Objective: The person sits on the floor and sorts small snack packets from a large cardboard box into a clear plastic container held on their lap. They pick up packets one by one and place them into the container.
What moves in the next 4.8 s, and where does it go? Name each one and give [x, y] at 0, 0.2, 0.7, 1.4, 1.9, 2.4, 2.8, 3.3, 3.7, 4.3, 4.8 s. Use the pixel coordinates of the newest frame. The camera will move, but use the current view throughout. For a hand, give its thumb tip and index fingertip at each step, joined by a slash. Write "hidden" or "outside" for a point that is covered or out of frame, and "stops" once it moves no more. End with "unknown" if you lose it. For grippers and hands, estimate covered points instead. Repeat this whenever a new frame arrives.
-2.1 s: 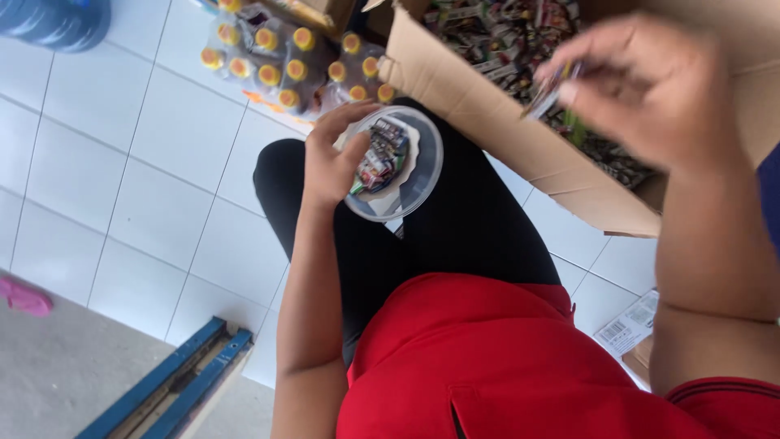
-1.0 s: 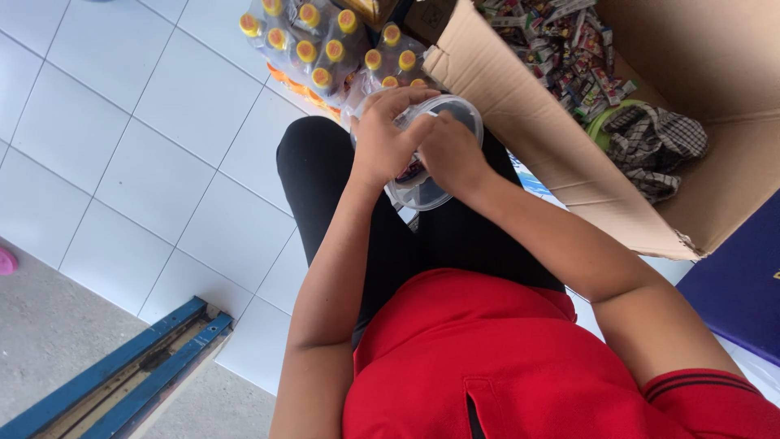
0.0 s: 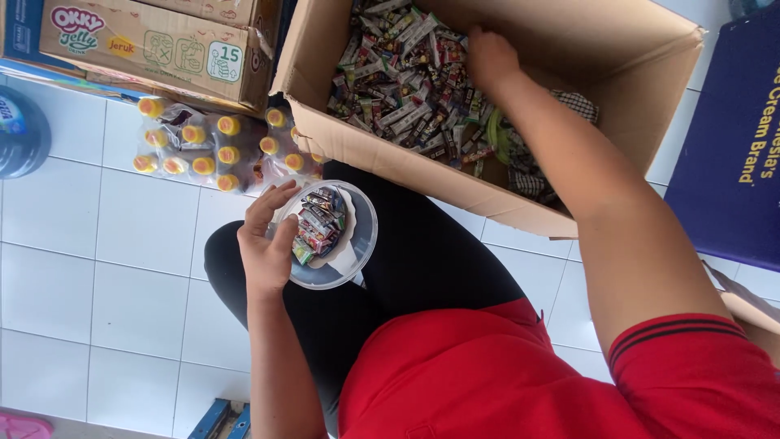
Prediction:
small blue-tipped snack packet: hidden hidden [409, 179] [314, 209] hidden hidden hidden hidden hidden hidden hidden
small blue-tipped snack packet: hidden hidden hidden hidden hidden hidden hidden hidden hidden [455, 146] [307, 238]
right hand: [476, 56]/[477, 40] [463, 65]/[471, 52] [407, 189]/[399, 167] [334, 218]/[325, 212] [318, 216]/[309, 203] [329, 217]/[327, 205] [460, 70]/[466, 72] [453, 112]/[454, 101] [450, 100]/[458, 89] [457, 144]/[442, 113] [320, 250]/[308, 240]

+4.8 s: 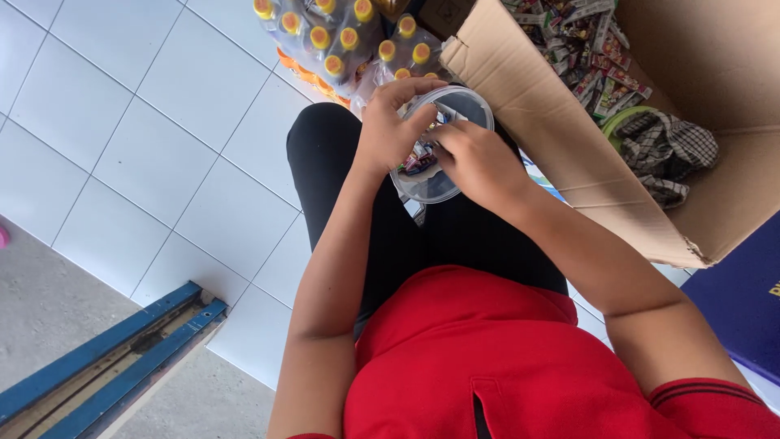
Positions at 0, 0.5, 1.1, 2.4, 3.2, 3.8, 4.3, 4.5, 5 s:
small dark and white snack packet: hidden hidden hidden hidden hidden hidden [604, 44] [651, 33] [414, 139]
right hand: [434, 154]/[430, 139] [418, 131]/[422, 127] [455, 169]/[462, 168] [651, 52]/[649, 35] [401, 154]/[394, 141] [612, 29]/[620, 16] [589, 64]/[610, 18] [644, 45]/outside [418, 158]/[420, 146]

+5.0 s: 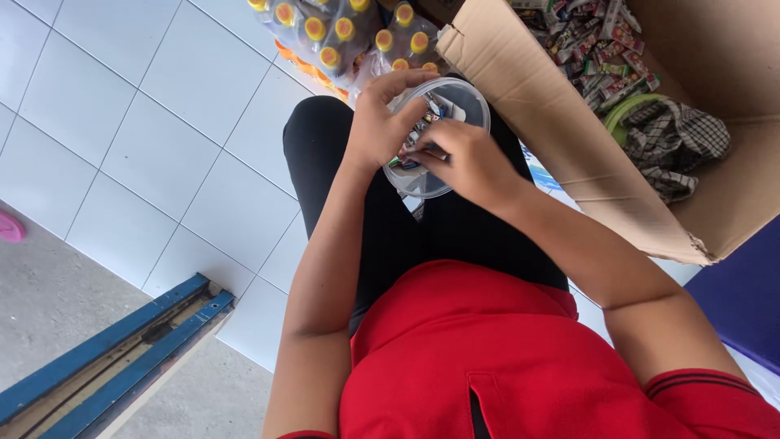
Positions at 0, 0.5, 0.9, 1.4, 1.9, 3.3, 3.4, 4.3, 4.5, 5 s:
clear round plastic container: [436, 137] [431, 140] [444, 141] [441, 141] [442, 137] [440, 145] [440, 147] [437, 150] [430, 151] [439, 147]
small dark snack packet: hidden hidden hidden hidden hidden hidden hidden hidden [595, 55] [521, 145]
left hand: [419, 105]/[429, 79] [415, 108]/[427, 81] [425, 112]/[439, 85] [417, 111]/[428, 87] [419, 110]/[433, 81] [421, 116]/[434, 90] [423, 120]/[437, 92] [414, 121]/[426, 97] [407, 120]/[418, 97] [419, 117]/[432, 90]
right hand: [417, 160]/[419, 148] [392, 142]/[387, 128] [444, 173]/[442, 166] [578, 47]/[559, 33] [649, 54]/[656, 38] [401, 157]/[398, 145] [396, 155]/[395, 141] [579, 59]/[596, 52] [591, 72]/[599, 56] [532, 168]/[521, 138]

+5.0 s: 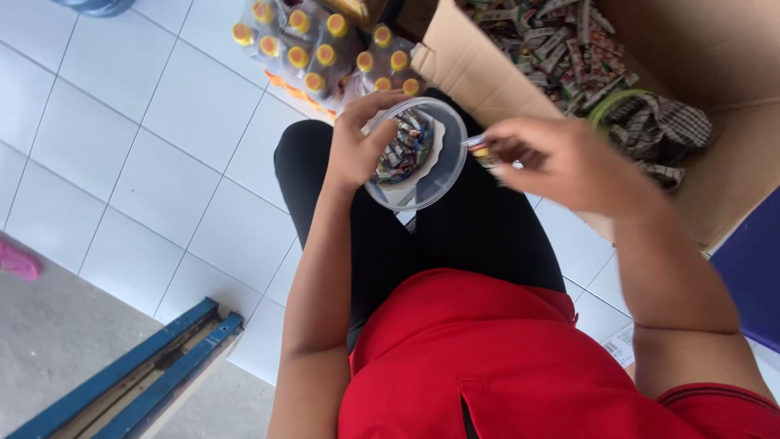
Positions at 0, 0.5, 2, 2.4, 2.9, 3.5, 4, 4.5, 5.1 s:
clear round plastic container: [413, 154] [415, 152] [426, 156] [422, 153] [414, 156] [413, 157] [414, 160] [399, 158] [396, 154]
large open cardboard box: [609, 98] [609, 98] [609, 98] [609, 98] [609, 98] [609, 98] [609, 98] [657, 73] [631, 104]
left hand: [391, 127]/[402, 100] [391, 124]/[404, 98] [399, 129]/[410, 104] [393, 128]/[402, 102] [388, 127]/[401, 100] [390, 129]/[403, 104] [380, 138]/[398, 107] [363, 142]/[379, 108] [358, 137]/[372, 103]
right hand: [499, 170]/[486, 141] [376, 161]/[370, 147] [543, 23]/outside [597, 12]/outside [387, 169]/[379, 155] [379, 189]/[367, 174] [560, 128]/[565, 94] [567, 127]/[553, 95] [543, 104]/[540, 120]

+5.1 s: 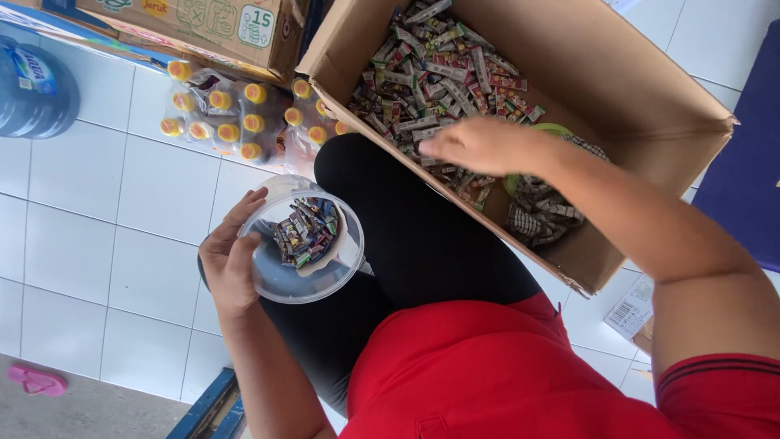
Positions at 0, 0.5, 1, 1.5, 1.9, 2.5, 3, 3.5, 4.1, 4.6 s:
clear round plastic container: [301, 241] [312, 242] [315, 249] [315, 254] [310, 250] [313, 246] [307, 253] [309, 249] stops
small blue-tipped snack packet: hidden hidden [370, 174] [345, 203] hidden hidden hidden hidden hidden hidden
small white and pink snack packet: hidden hidden hidden hidden hidden [436, 66] [359, 160] [299, 234] stops
left hand: [257, 241]/[263, 204] [272, 240]/[277, 205] stops
right hand: [427, 151]/[437, 158] [395, 123]/[391, 96] [393, 182]/[365, 158] [365, 206]/[355, 189] [464, 136]/[471, 133] [458, 81]/[450, 61] [300, 246]/[302, 242] [370, 232]/[377, 233] [488, 104]/[487, 79] [426, 199]/[402, 180]

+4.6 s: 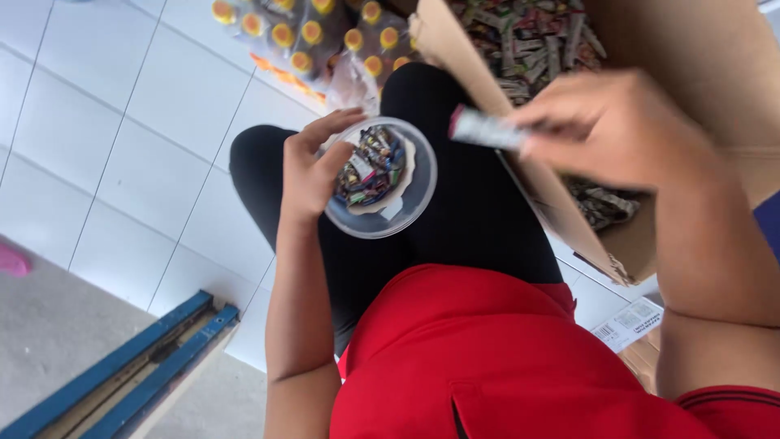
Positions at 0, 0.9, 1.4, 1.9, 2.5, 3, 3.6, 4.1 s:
small white and pink snack packet: [490, 130] [370, 152] [370, 152] [370, 152] hidden hidden hidden hidden
right hand: [528, 149]/[510, 122] [474, 126]/[508, 136] [563, 40]/[572, 22] [461, 183]/[450, 150] [356, 156]/[356, 154] [382, 172]/[385, 159] [579, 97]/[589, 60] [553, 115]/[532, 93]

